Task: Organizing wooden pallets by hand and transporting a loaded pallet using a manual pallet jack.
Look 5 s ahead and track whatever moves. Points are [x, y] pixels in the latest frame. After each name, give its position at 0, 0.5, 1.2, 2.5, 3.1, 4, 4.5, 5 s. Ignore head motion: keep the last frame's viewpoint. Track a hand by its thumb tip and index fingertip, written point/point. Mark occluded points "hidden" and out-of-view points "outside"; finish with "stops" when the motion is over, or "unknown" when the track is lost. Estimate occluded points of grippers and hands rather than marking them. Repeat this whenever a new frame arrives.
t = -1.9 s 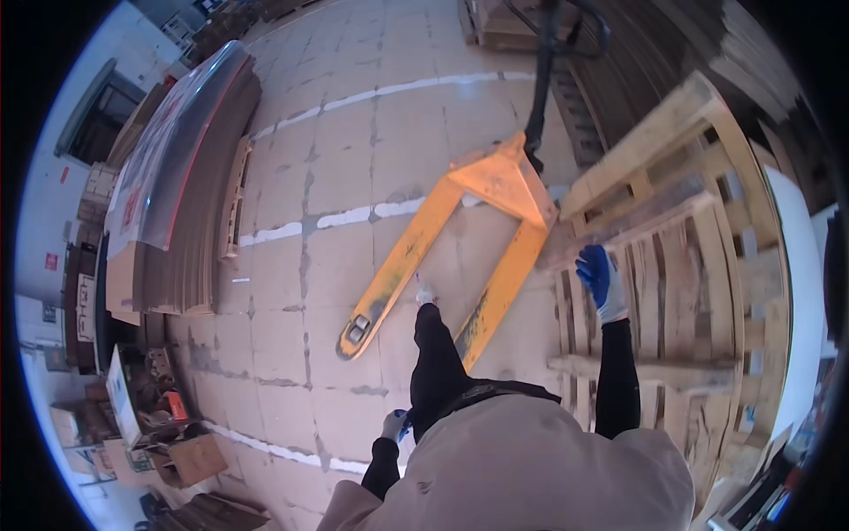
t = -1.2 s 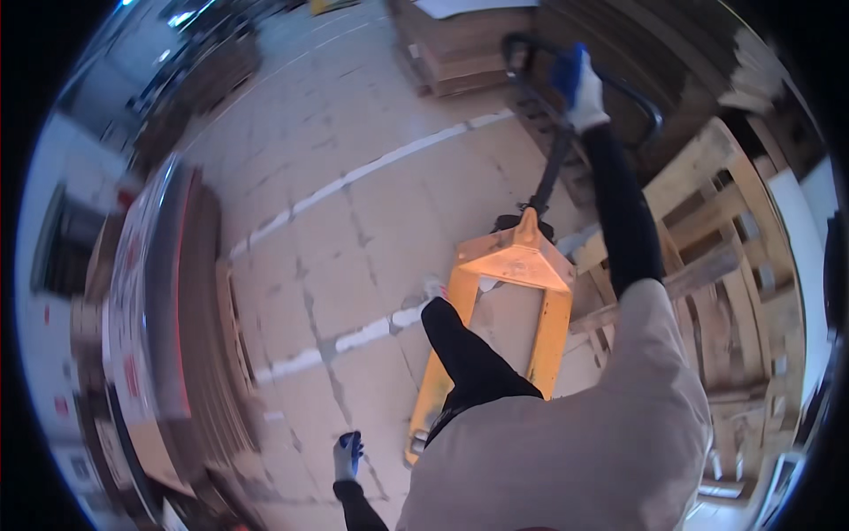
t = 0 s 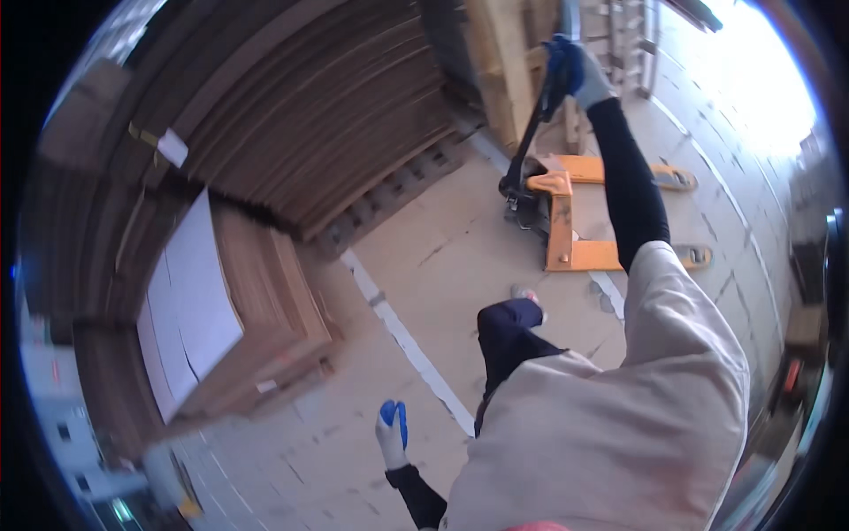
orange manual pallet jack: [560, 212] [567, 212] [557, 200] [579, 156] [594, 179] [597, 239] [567, 338] [505, 489]
left hand: [397, 410]/[388, 404] [364, 327]/[363, 312] [357, 254]/[359, 244] [606, 28]/[606, 19] [619, 43]/[617, 31] [461, 338]/[452, 323] [430, 434]/[422, 422] [385, 524]/[376, 516]
right hand: [567, 38]/[552, 32] [569, 49]/[563, 57] [612, 80]/[620, 85] [601, 98]/[631, 110] [703, 140]/[706, 140] [544, 389]/[560, 385] [508, 472]/[524, 467] outside

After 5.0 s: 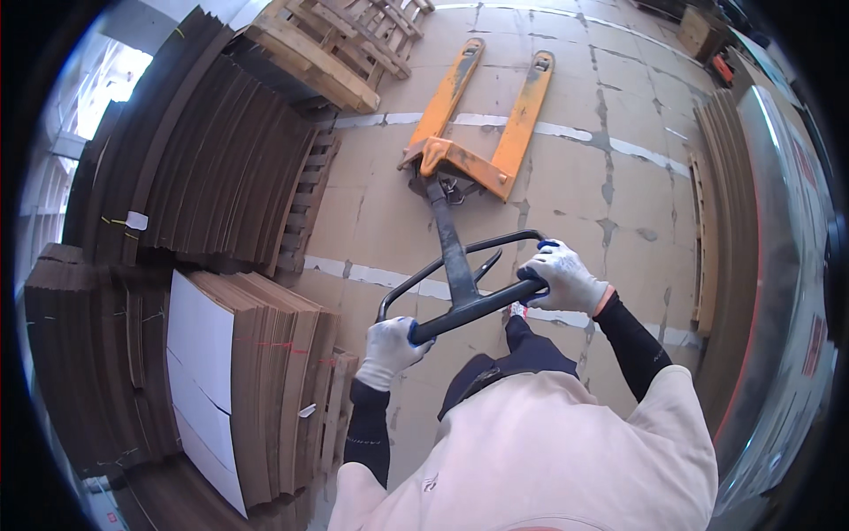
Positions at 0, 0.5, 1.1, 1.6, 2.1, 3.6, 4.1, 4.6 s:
orange manual pallet jack: [460, 159] [487, 359] [505, 449] [497, 434] [544, 482] [451, 329] stops
left hand: [432, 341]/[414, 335] [460, 468]/[443, 448] [358, 492]/[355, 488] [295, 451]/[289, 439] outside/[362, 529] [603, 265]/[607, 273] [533, 104]/[535, 115] [488, 65]/[492, 74]
right hand: [533, 300]/[529, 277] [464, 474]/[463, 457] [550, 489]/[554, 469] [648, 479]/[651, 469] [649, 465]/[652, 451] unknown

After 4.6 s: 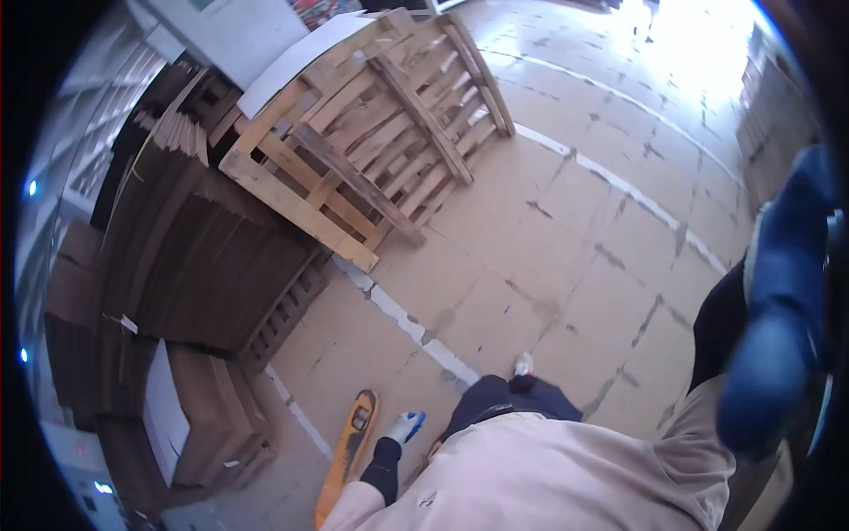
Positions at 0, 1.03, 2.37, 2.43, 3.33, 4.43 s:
weathered wooden pallet with wavy slats: [414, 133] [414, 133] [423, 130] [423, 134] [403, 144] [455, 162]
left hand: [425, 404]/[424, 413] [377, 60]/[382, 75] [387, 68]/[396, 82] [392, 70]/[400, 85] [379, 97]/[384, 112] [446, 120]/[449, 133]

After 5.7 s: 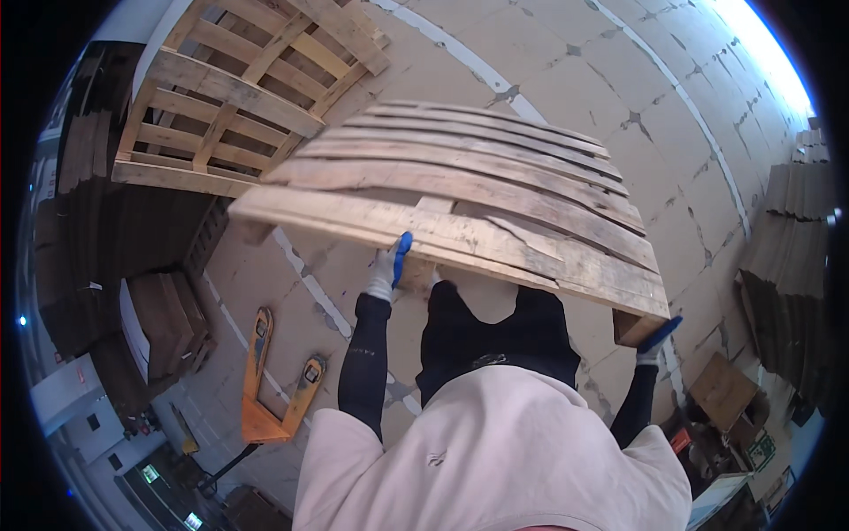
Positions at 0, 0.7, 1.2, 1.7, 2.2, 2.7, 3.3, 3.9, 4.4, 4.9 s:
weathered wooden pallet with wavy slats: [471, 179] [468, 226] [466, 240] [458, 258] [460, 245] [478, 205] stops
yellowish plywood slatted pallet: [239, 96] [239, 96] [239, 96] [239, 96] [239, 96] [239, 96] [239, 96] [239, 96] [239, 96] [126, 40]
left hand: [408, 235]/[406, 237] [389, 263]/[391, 259] [376, 266]/[383, 268] [366, 281]/[365, 278] [343, 409]/[340, 404] [318, 445]/[316, 439] [264, 414]/[267, 407] [90, 337]/[91, 318] unknown
right hand: [676, 319]/[662, 301] [538, 369]/[535, 363] [515, 367]/[512, 361] [491, 360]/[487, 352] [486, 370]/[483, 362] [463, 423]/[461, 417] [447, 430]/[448, 425] [313, 320]/[318, 318] [148, 249]/[159, 233] [165, 281]/[182, 277]

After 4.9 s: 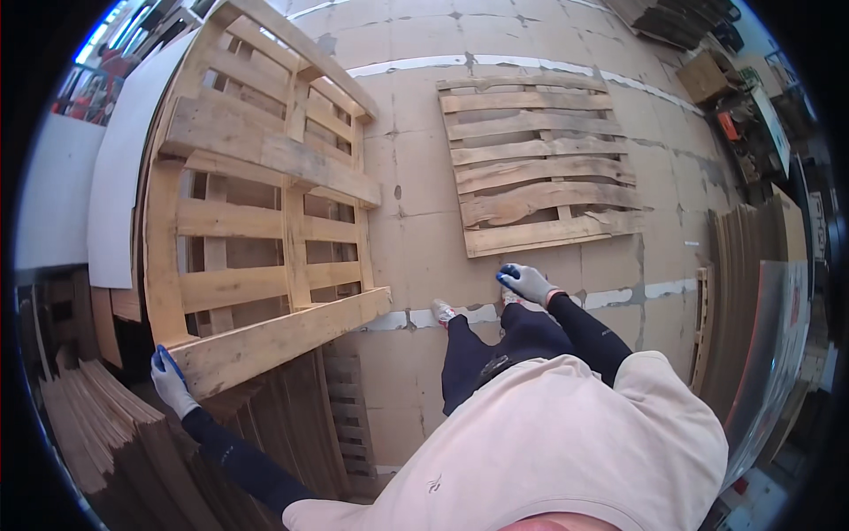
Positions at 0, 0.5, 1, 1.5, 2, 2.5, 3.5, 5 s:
yellowish plywood slatted pallet: [272, 179] [265, 167] [284, 177] [331, 205] [371, 196] [357, 191] [439, 183] [426, 222]
left hand: [156, 350]/[151, 355] [182, 369]/[156, 373] [232, 408]/[220, 416] [421, 466]/[386, 430] [470, 439]/[449, 411] [438, 456]/[427, 430] [540, 442]/[529, 419] [417, 291]/[450, 320]
right hand: [492, 275]/[496, 270] [508, 280]/[508, 278] [450, 297]/[421, 262] [443, 282]/[406, 266] [500, 342]/[478, 265] [566, 91]/[534, 95] outside outside

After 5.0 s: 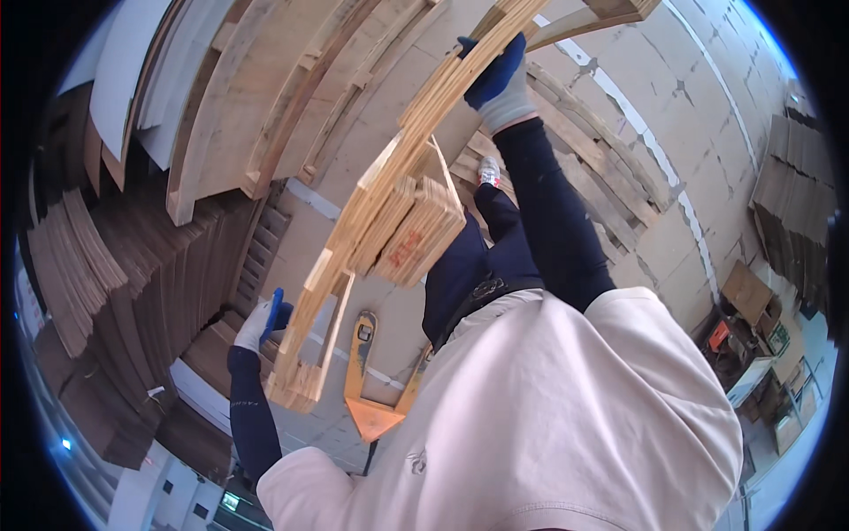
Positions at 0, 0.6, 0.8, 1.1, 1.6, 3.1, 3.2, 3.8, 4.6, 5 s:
yellowish plywood slatted pallet: [391, 192] [422, 172] [427, 168] [430, 161] [502, 92] [707, 267] [715, 264] [703, 235] [705, 244] [672, 222]
left hand: [279, 290]/[292, 308] [322, 265]/[340, 297] [318, 272]/[335, 299] [325, 270]/[341, 294] [336, 250]/[356, 265] [685, 155]/[646, 135] [701, 160]/[663, 142] [660, 99]/[628, 118] [669, 136]/[629, 128] [614, 143]/[573, 135]
right hand: [519, 30]/[471, 32] [556, 46]/[485, 43] [541, 46]/[478, 50] [546, 38]/[485, 39] outside [715, 339]/[721, 330] [718, 331]/[722, 333] [737, 302]/[746, 284] [727, 325]/[734, 324] [675, 327]/[680, 305]

